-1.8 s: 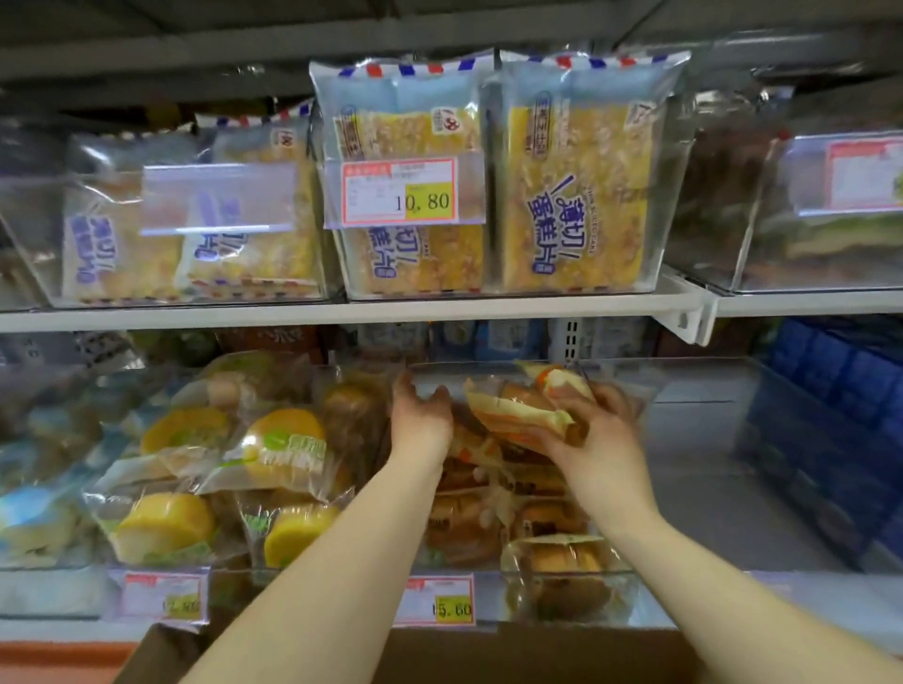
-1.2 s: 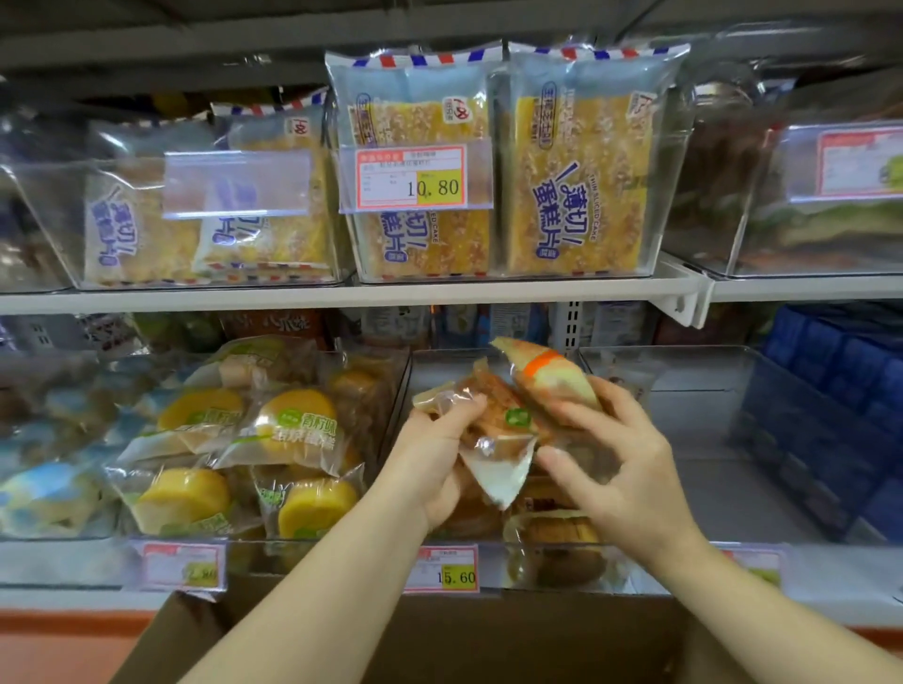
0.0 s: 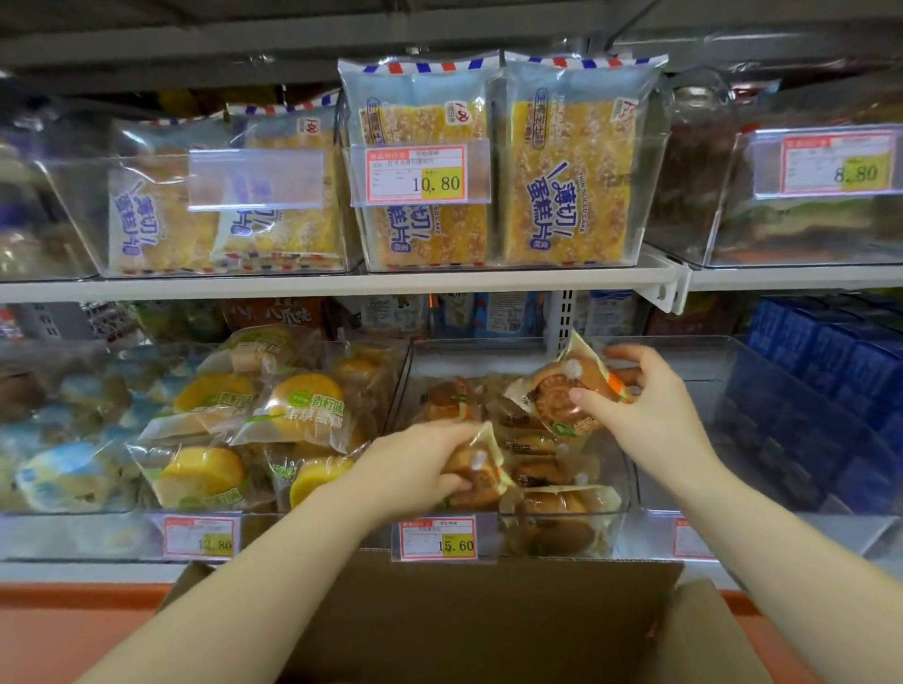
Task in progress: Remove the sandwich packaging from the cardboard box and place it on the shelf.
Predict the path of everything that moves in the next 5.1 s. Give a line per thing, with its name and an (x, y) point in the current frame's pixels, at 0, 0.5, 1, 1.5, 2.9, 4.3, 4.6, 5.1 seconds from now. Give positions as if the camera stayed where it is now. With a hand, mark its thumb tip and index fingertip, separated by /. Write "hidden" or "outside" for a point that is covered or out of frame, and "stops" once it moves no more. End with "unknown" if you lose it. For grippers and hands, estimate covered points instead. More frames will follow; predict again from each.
wrapped brown bun: (473, 472) (463, 486) (465, 473) (471, 492) (452, 510) stops
wrapped brown bun: (567, 395) (509, 410) (526, 402) (525, 408) (568, 404) (636, 381) (644, 367) (444, 439)
wrapped brown bun: (451, 399) (451, 399) (451, 399) (451, 399) (451, 399) (541, 354) (540, 358) (524, 356)
left hand: (473, 475)/(492, 417) (455, 495)/(482, 456) (463, 461)/(486, 419) (466, 493)/(483, 461) (407, 460)/(437, 432) (537, 366)/(528, 333) (512, 367)/(512, 306) (390, 397)/(418, 367)
right hand: (568, 388)/(596, 342) (520, 393)/(518, 373) (539, 373)/(555, 340) (518, 380)/(526, 342) (568, 395)/(560, 361) (633, 382)/(651, 369) (640, 373)/(661, 359) (452, 433)/(460, 415)

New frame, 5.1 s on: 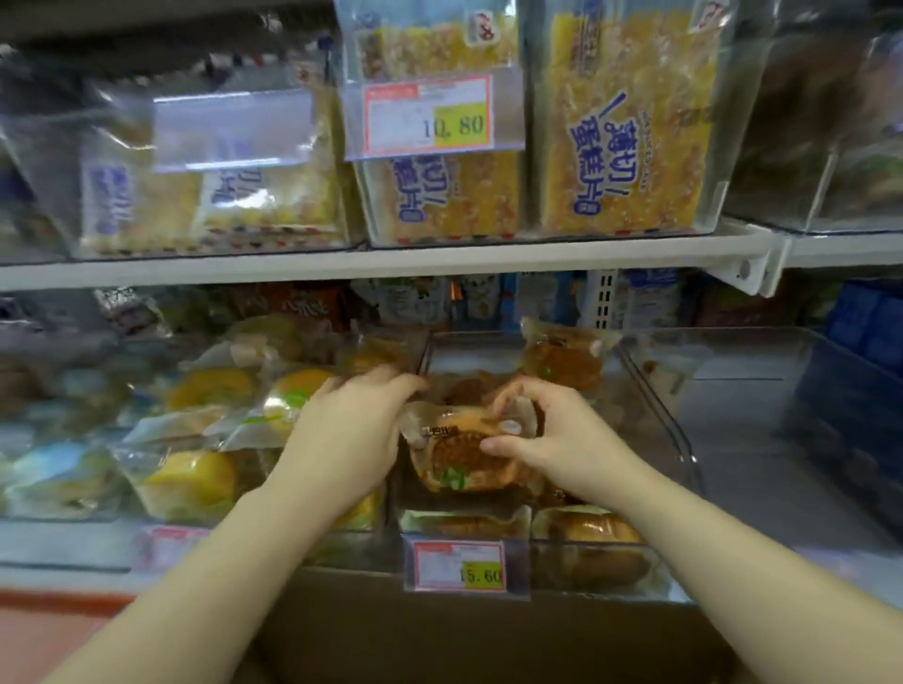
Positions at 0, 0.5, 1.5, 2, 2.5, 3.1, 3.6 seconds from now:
wrapped brown bun: (466, 448) (467, 408) hidden hidden hidden (472, 398) (472, 398)
wrapped brown bun: hidden (469, 452) (488, 394) (500, 401) (499, 421) (466, 453) (480, 469)
left hand: (402, 399)/(435, 364) (422, 484)/(451, 464) (426, 493)/(440, 468) (490, 424)/(470, 318) (455, 479)/(450, 473) (418, 512)/(432, 510) (462, 481)/(487, 461)
right hand: (474, 443)/(484, 420) (486, 382)/(490, 368) (480, 387)/(511, 362) (508, 405)/(529, 318) (510, 426)/(499, 384) (475, 460)/(463, 431) (494, 465)/(475, 469)

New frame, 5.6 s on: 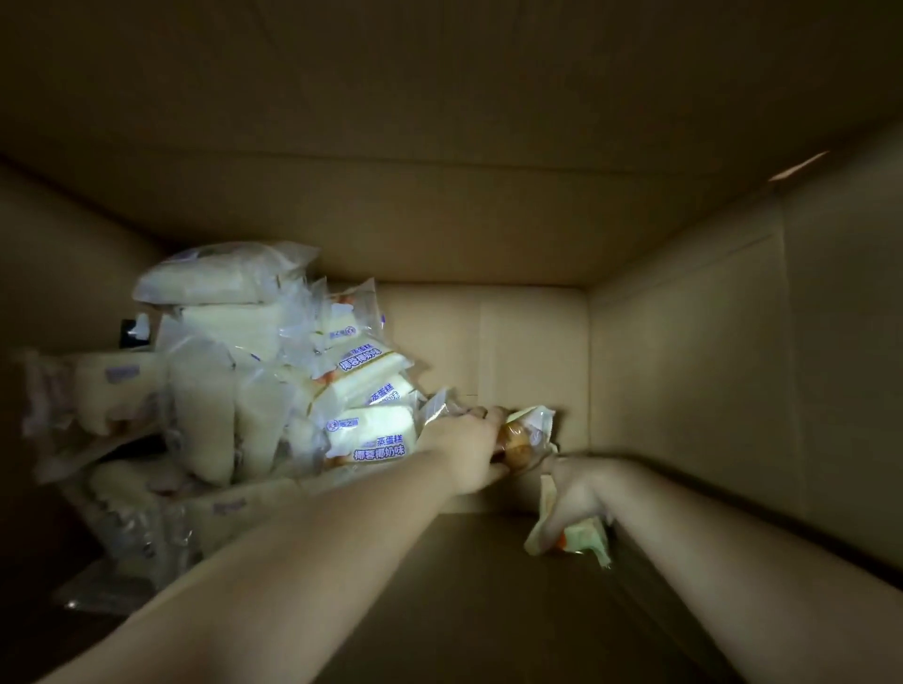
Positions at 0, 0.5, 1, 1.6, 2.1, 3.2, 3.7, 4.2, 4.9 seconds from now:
wrapped brown bun: (519, 440) (477, 399) hidden hidden hidden hidden hidden hidden hidden
wrapped brown bun: (576, 527) (615, 449) hidden hidden hidden hidden hidden hidden hidden
left hand: (505, 459)/(498, 405) (477, 407)/(464, 351) unknown
right hand: (536, 551)/(543, 479) (580, 478)/(569, 396) unknown

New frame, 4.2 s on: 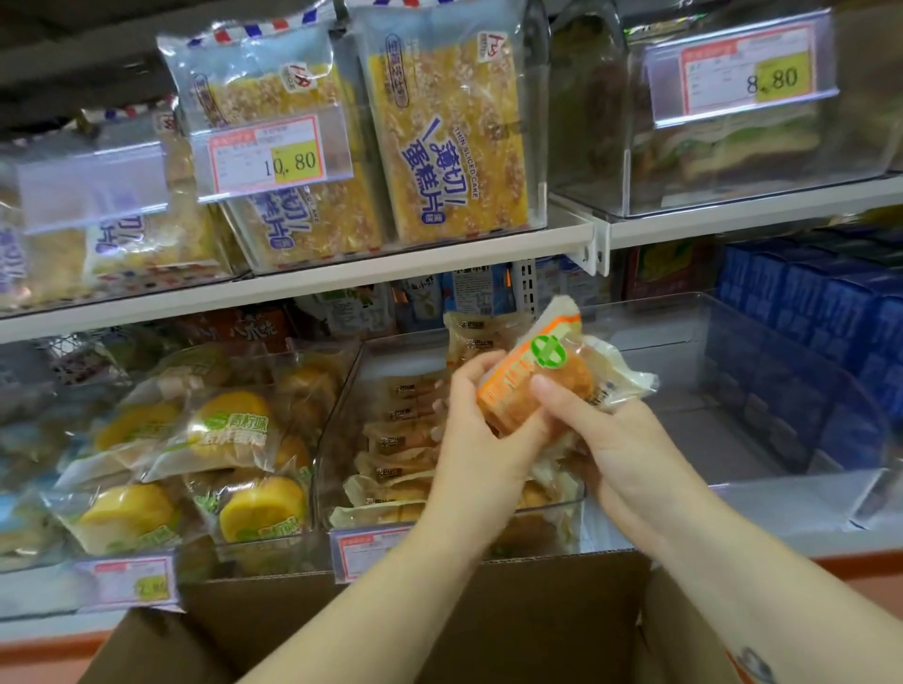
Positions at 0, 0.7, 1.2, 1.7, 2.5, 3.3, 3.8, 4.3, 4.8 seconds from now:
wrapped brown bun: (477, 353) (477, 353) (477, 353) (477, 353) (477, 353) (477, 353) (498, 360) (500, 359) (505, 385)
wrapped brown bun: (553, 374) (499, 399) (504, 383) (510, 394) (515, 447) (507, 434) stops
left hand: (570, 408)/(517, 351) (486, 387)/(472, 364) (491, 377)/(440, 330) (488, 374)/(488, 340) (540, 472)/(538, 408) (546, 453)/(555, 422) (499, 365)/(430, 308) (502, 351)/(474, 325) (495, 362)/(474, 339)
right hand: (542, 390)/(525, 372) (561, 401)/(555, 352) (558, 435)/(547, 391) (555, 431)/(543, 388) (554, 439)/(545, 388) (553, 440)/(544, 389) (556, 431)/(548, 387) stops

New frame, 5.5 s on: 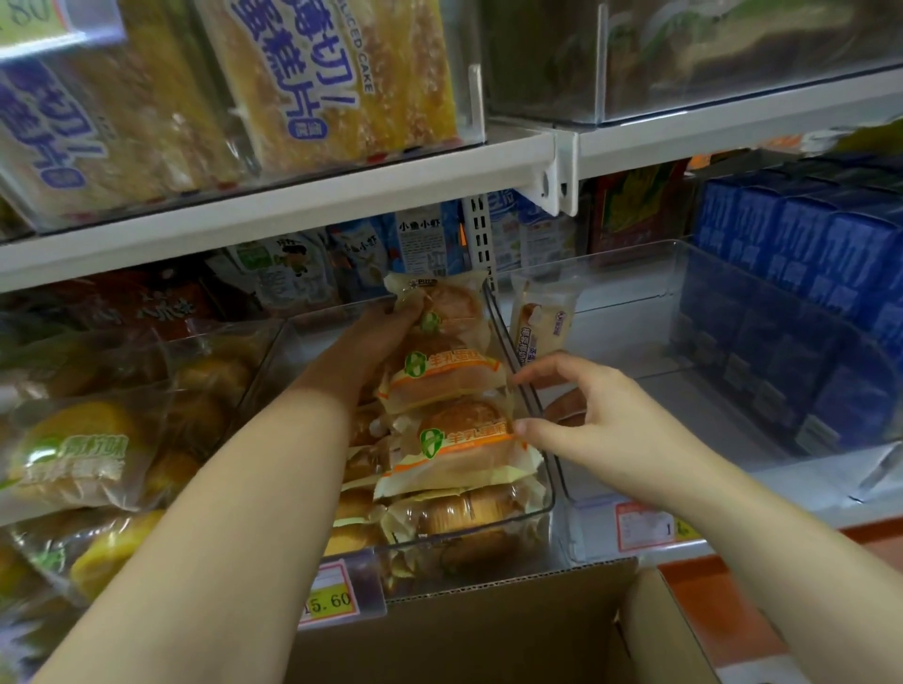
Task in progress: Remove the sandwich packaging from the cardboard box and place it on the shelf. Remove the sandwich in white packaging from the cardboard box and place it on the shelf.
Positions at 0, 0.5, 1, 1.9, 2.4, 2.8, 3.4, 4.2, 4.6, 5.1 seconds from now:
wrapped brown bun: (443, 310) (445, 328) (434, 326) stops
sandwich in white packaging: hidden hidden hidden outside outside outside outside outside outside (673, 373)
sandwich in white packaging: hidden hidden hidden outside outside outside outside outside outside (707, 408)
left hand: (426, 286)/(424, 310) (405, 296)/(374, 297) (498, 385)/(475, 332) outside outside outside outside outside outside (599, 384)/(575, 366)
right hand: (505, 420)/(503, 379) (507, 423)/(504, 378) (499, 464)/(480, 414) outside outside outside outside outside outside (902, 432)/outside

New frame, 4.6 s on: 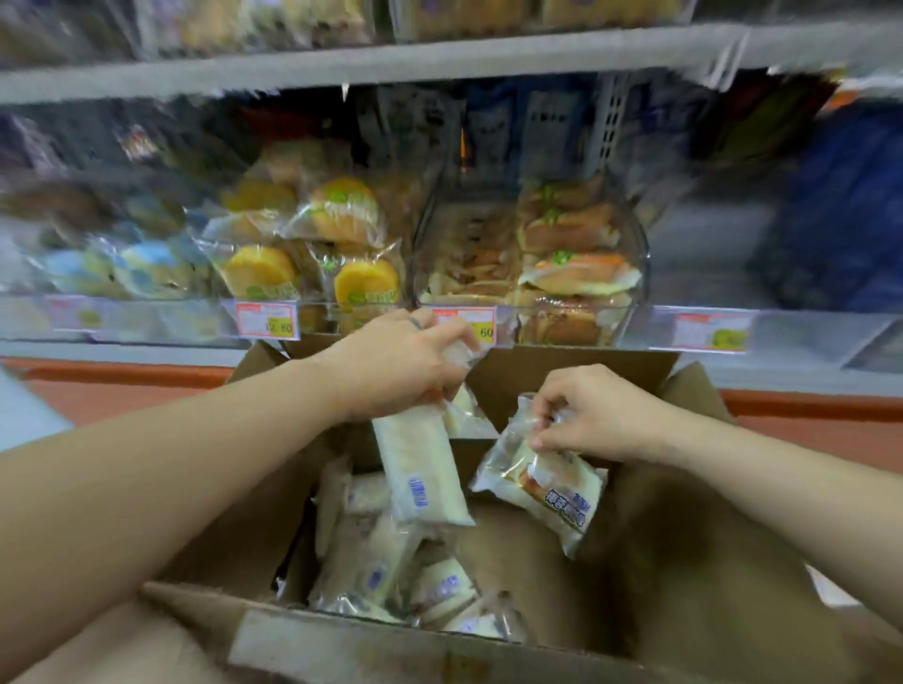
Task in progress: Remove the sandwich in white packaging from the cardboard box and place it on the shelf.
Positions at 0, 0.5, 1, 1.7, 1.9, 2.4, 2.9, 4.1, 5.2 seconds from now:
sandwich in white packaging: (420, 465) (747, 259) (771, 261) (776, 280) (759, 296) (804, 209) (695, 204) (640, 225) (680, 196)
sandwich in white packaging: (463, 406) (760, 180) (760, 203) (726, 270) (726, 270) (726, 270) (726, 270) (726, 270) (776, 192)
sandwich in white packaging: (543, 482) (772, 279) (765, 274) (712, 366) stops
left hand: (434, 397)/(445, 393) (729, 150)/(721, 138) (760, 193)/(750, 191) (734, 207)/(761, 155) (752, 181)/(774, 82) (787, 200)/(809, 69) (653, 205)/(658, 206) (649, 203)/(660, 204) (703, 198)/(711, 147)
right hand: (523, 442)/(531, 431) (863, 192)/(894, 191) (833, 233)/(852, 227) (808, 224)/(789, 207) (772, 277)/(750, 269) (775, 226)/(813, 164) (674, 202)/(693, 181) (639, 222)/(643, 205) (791, 185)/(768, 170)

